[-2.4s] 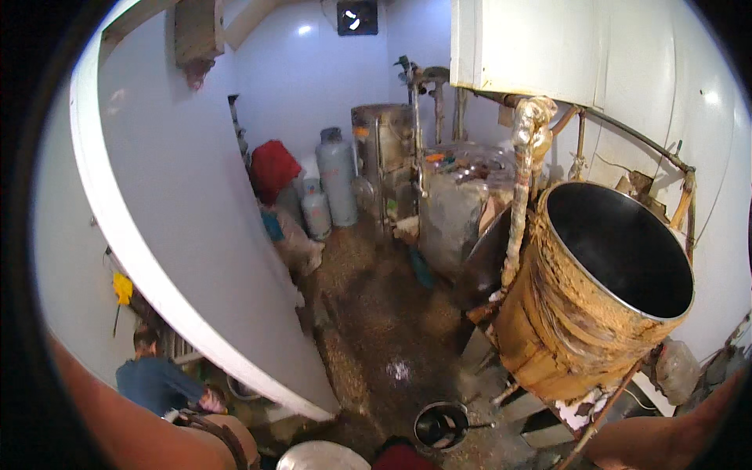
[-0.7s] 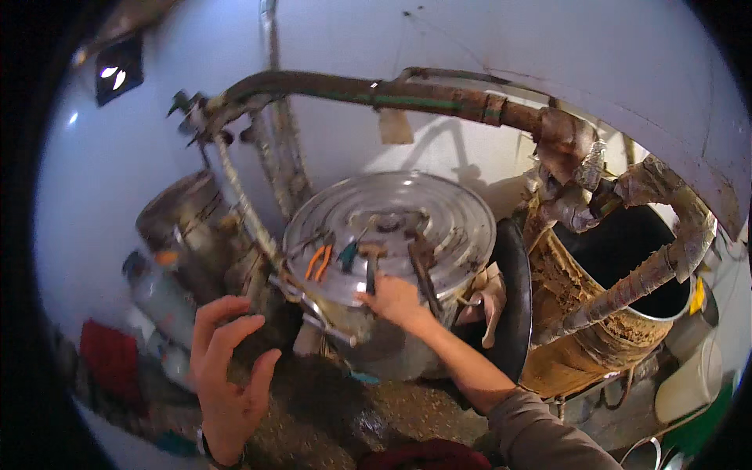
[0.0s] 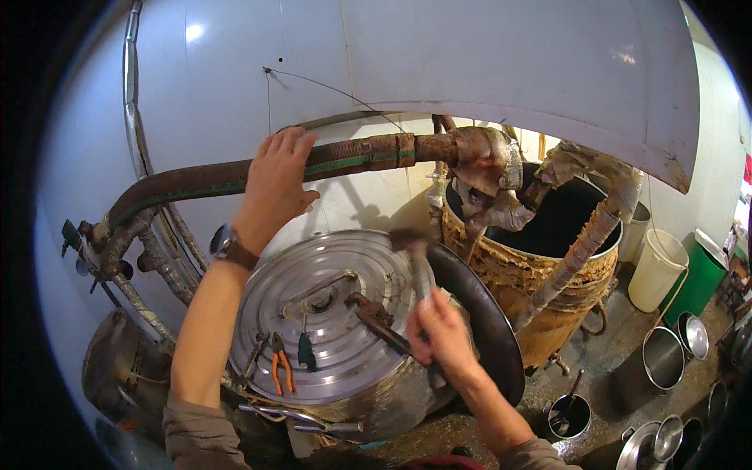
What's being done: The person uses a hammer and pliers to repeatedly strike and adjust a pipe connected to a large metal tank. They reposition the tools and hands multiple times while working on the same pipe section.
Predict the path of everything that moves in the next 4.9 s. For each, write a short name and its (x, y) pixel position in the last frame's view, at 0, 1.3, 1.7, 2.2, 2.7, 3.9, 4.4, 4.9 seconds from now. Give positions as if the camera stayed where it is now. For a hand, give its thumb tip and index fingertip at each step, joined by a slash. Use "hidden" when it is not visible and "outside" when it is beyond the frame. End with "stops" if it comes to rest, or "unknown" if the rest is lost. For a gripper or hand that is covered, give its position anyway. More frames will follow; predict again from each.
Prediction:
hammer: (421, 276) (456, 198) (454, 194) (452, 214) (358, 319) (352, 357) stops
rusty pipe wrench: (383, 327) (383, 327) (383, 327) (383, 327) (383, 327) (417, 294) (409, 191) (409, 192)
left hand: (311, 186)/(314, 140) (301, 175)/(301, 153) (299, 178)/(299, 153) (301, 178)/(301, 153) (305, 173)/(309, 144) (312, 175)/(308, 152) (347, 126)/(344, 125) (411, 108)/(406, 122)
right hand: (420, 302)/(409, 294) (439, 224)/(433, 228) (441, 216)/(435, 223) (434, 235)/(429, 237) (356, 327)/(357, 339) (415, 337)/(420, 323) (413, 226)/(431, 217) (408, 214)/(416, 200)

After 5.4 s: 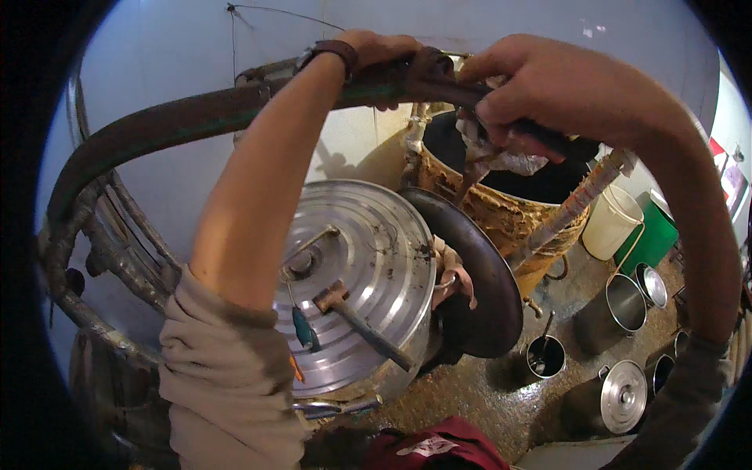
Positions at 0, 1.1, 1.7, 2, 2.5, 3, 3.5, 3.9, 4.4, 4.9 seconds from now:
rusty pipe wrench: (476, 100) (466, 130) (458, 142) (450, 132) (461, 154) (454, 162) (451, 160) (479, 108) (475, 228) (396, 153)
left hand: (425, 40)/(413, 75) (429, 47)/(428, 81) (424, 50)/(415, 79) (428, 49)/(413, 80) (426, 47)/(411, 78) (424, 47)/(412, 77) (427, 43)/(418, 73) (425, 30)/(405, 46) (398, 34)/(388, 36) (413, 43)/(375, 67)
right hand: (491, 129)/(461, 103) (466, 153)/(472, 121) (458, 178)/(472, 147) (456, 188)/(452, 186) (449, 185)/(460, 221) (437, 191)/(451, 232) (438, 190)/(450, 233) (462, 118)/(478, 146) (492, 282)/(456, 295) (402, 204)/(398, 213)

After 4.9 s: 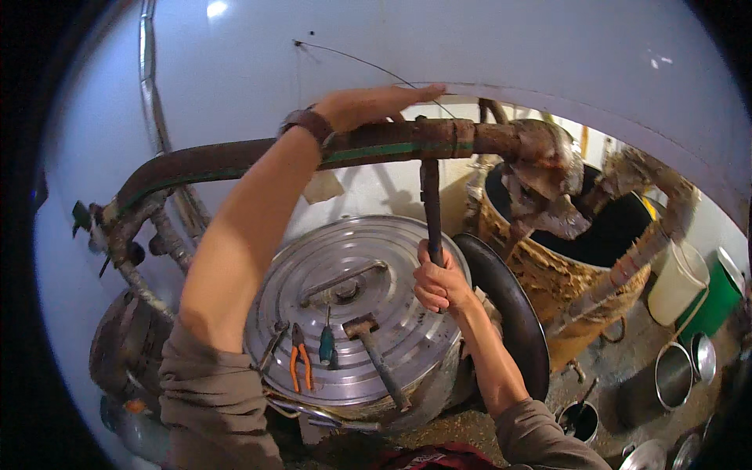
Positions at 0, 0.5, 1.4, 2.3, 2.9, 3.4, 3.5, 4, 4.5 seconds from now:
rusty pipe wrench: (431, 206) (415, 178) (415, 168) (411, 169) (413, 171) (414, 169) (416, 168) (405, 243) (463, 253)
left hand: (440, 96)/(416, 117) (443, 102)/(414, 120) (444, 97)/(409, 117) (429, 107)/(399, 113) (434, 99)/(401, 118) (366, 172)/(368, 119) (357, 162)/(356, 122) (358, 149)/(368, 121) (358, 163)/(362, 121)
right hand: (427, 257)/(426, 264) (399, 210)/(405, 216) (396, 180)/(399, 183) (398, 191)/(407, 211) (400, 203)/(408, 216) (399, 200)/(410, 213) (400, 203)/(409, 214) (422, 264)/(425, 274) (442, 291)/(454, 309)

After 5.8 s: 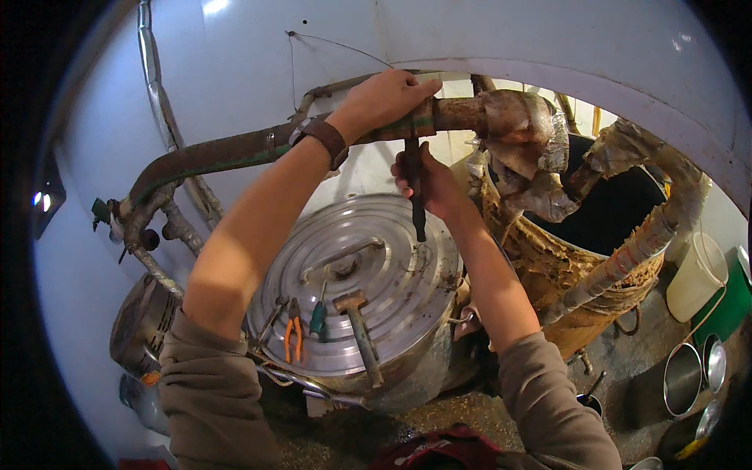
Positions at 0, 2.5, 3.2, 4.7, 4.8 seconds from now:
rusty pipe wrench: (412, 164) (423, 186) (413, 169) (408, 177) (406, 177)
left hand: (439, 89)/(409, 105) (400, 92)/(386, 109) (420, 90)/(411, 106) (413, 84)/(403, 93) (413, 85)/(403, 94)
right hand: (429, 142)/(392, 154) (444, 143)/(420, 153) (428, 145)/(401, 159) (424, 152)/(402, 147) (422, 153)/(400, 149)

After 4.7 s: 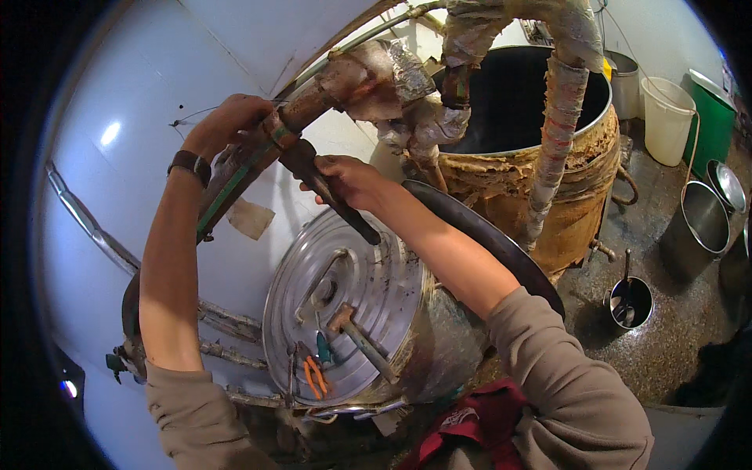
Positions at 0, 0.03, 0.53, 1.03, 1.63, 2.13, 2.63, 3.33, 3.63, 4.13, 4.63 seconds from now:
rusty pipe wrench: (320, 183) (318, 184) (322, 181) (319, 184) (318, 186) (309, 157) (314, 160) (324, 166) (325, 185) (348, 173) (386, 164)
left hand: (272, 106)/(270, 118) (272, 107)/(270, 119) (273, 104)/(274, 111) (273, 104)/(279, 109) (270, 105)/(277, 110) (283, 143)/(284, 126) (289, 151)/(277, 123) (246, 190)/(231, 166) (246, 184)/(230, 159) (252, 203)/(236, 167) outside
right hand: (319, 154)/(301, 162) (318, 157)/(301, 164) (321, 148)/(303, 165) (316, 153)/(302, 163) (314, 155)/(298, 168) (302, 182)/(312, 166) (307, 189)/(326, 196) (323, 208)/(335, 209) (325, 232)/(336, 229) (344, 203)/(353, 201) (387, 178)/(398, 178)

